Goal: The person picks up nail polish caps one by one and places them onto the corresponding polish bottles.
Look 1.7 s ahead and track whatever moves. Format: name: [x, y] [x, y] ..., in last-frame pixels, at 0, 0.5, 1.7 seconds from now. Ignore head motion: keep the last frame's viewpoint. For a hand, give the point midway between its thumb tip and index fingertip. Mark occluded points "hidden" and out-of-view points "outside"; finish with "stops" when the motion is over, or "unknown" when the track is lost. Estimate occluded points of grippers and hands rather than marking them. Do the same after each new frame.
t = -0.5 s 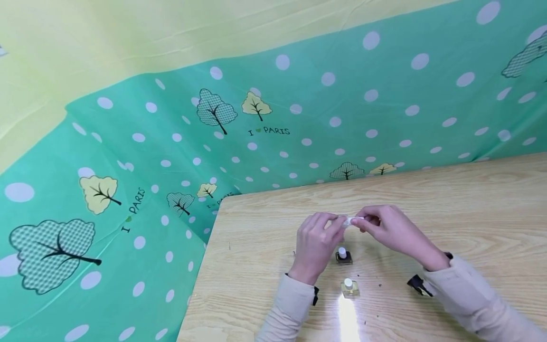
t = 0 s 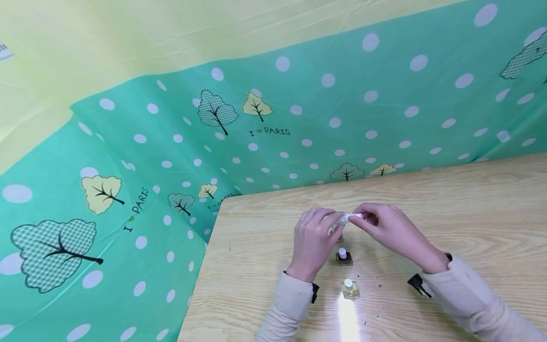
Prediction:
pale translucent nail polish bottle: [338, 221] [338, 219] [321, 215]
white nail polish cap: [353, 217] [352, 215] [325, 208]
left hand: [341, 220] [339, 219] [317, 216]
right hand: [349, 223] [348, 220] [365, 218]

